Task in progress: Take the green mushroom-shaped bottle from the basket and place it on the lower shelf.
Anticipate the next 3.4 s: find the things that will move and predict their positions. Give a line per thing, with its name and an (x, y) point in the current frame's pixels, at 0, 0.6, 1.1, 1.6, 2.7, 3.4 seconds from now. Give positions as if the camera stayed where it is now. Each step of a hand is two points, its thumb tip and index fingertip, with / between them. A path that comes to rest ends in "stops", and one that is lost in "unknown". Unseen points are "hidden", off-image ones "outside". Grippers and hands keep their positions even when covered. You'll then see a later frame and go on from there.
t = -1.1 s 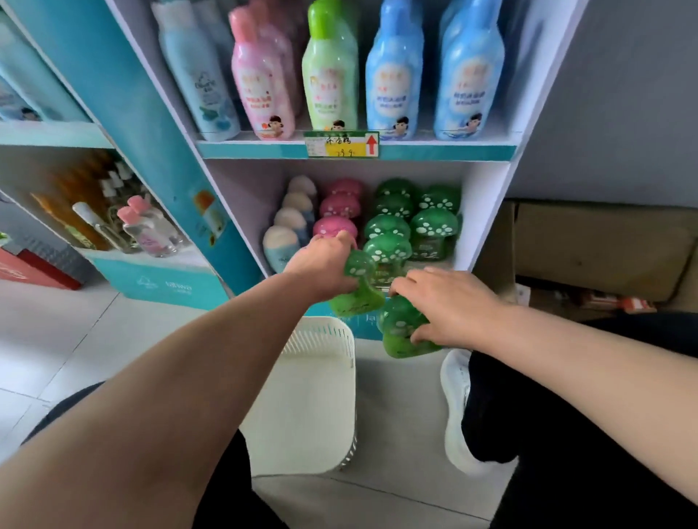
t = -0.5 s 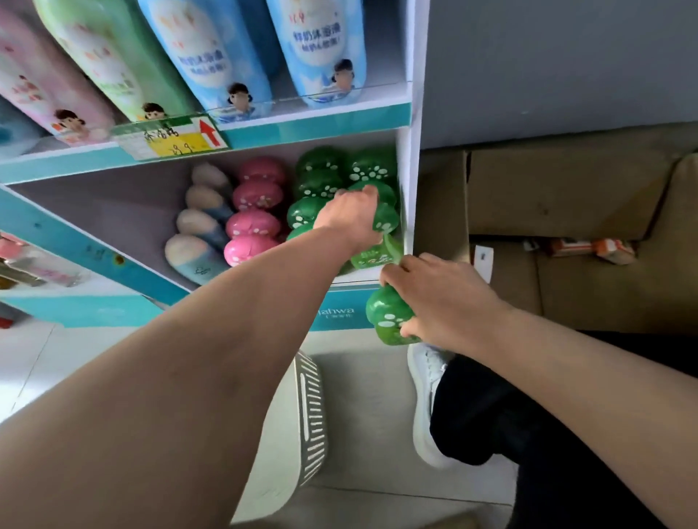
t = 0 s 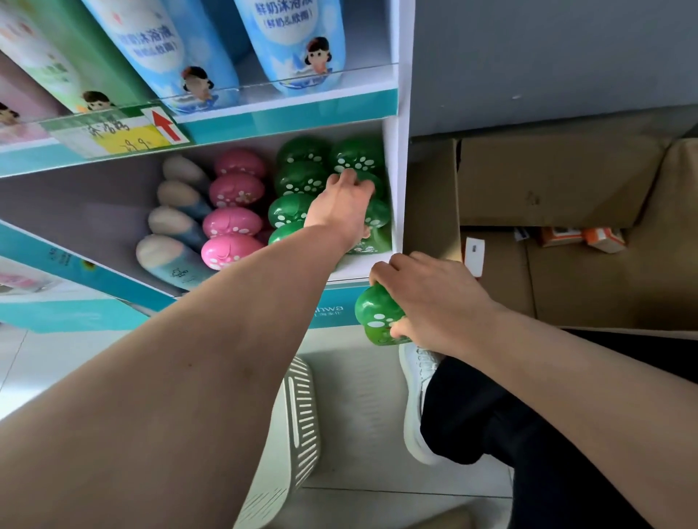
green mushroom-shaped bottle: (373, 226) (337, 225) stops
green mushroom-shaped bottle: (382, 314) (358, 303) (332, 250) (341, 256) (371, 239) (371, 239)
left hand: (366, 228)/(365, 189) (295, 234)/(317, 200) (250, 282)/(260, 260) (256, 282)/(270, 257) (244, 273)/(252, 250) (235, 286)/(248, 260)
right hand: (384, 327)/(374, 277) (362, 310)/(354, 261) (344, 260)/(336, 209) (359, 248)/(348, 215) (290, 248)/(303, 215) (289, 254)/(299, 215)

